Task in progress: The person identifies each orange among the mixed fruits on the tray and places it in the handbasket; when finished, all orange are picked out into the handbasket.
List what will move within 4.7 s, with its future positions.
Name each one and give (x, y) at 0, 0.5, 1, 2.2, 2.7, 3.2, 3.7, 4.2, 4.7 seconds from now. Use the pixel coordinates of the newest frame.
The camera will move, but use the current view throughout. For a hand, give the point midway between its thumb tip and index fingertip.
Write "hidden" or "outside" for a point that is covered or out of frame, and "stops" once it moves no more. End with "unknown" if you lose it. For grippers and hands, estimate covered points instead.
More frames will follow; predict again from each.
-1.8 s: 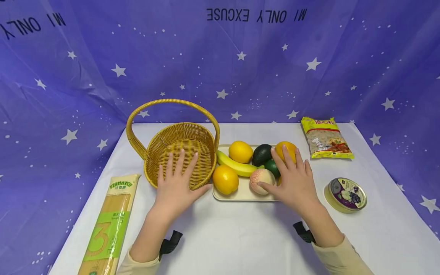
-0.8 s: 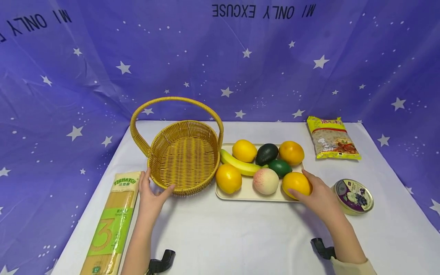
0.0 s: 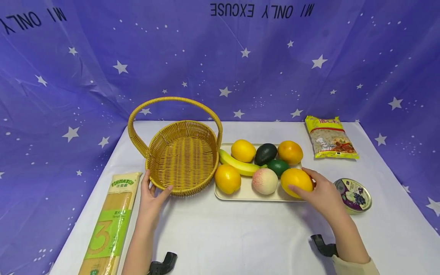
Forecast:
yellow-orange orange: (296, 183) (268, 166) (214, 164) (182, 178) (186, 179) stops
right hand: (297, 177) (267, 161) (209, 161) (176, 178) (182, 168) (220, 138) (283, 125) (300, 141) (294, 147)

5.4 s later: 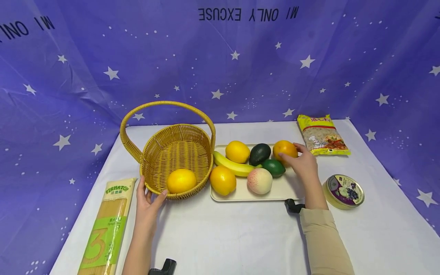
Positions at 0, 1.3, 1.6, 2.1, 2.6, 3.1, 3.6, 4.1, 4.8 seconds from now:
darker orange: (285, 153) (229, 147) (203, 152) (177, 154) (160, 163) (156, 168) (156, 171) (160, 170) (160, 170)
right hand: (288, 147) (230, 144) (202, 149) (174, 153) (156, 162) (153, 166) (153, 169) (157, 164) (204, 143)

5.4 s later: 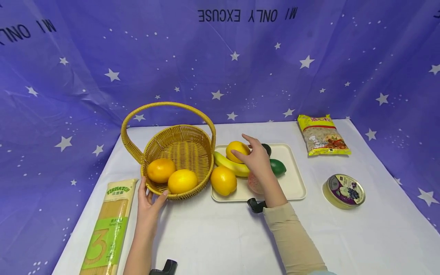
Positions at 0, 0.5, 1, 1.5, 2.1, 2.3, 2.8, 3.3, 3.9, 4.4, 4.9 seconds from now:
yellow-orange orange: (237, 152) (236, 152) (237, 151) (238, 146) (219, 149) (208, 152) (185, 153) (181, 153) (182, 158) stops
right hand: (236, 142) (234, 148) (235, 148) (237, 144) (218, 146) (206, 149) (183, 151) (178, 151) (179, 156) (184, 153) (201, 158)

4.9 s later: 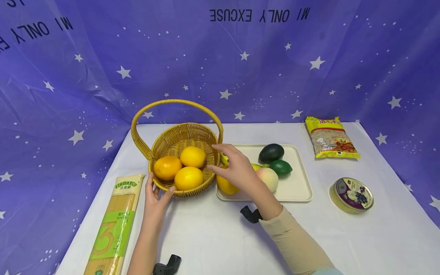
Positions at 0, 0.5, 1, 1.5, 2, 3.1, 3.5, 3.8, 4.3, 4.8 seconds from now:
yellow-orange orange: (227, 183) (229, 181) (229, 180) (230, 179) (228, 168) (169, 135) (170, 139) (174, 143) (192, 137) (192, 137)
right hand: (209, 157) (225, 170) (225, 176) (226, 175) (224, 165) (166, 135) (165, 140) (166, 146) (168, 145) (189, 147)

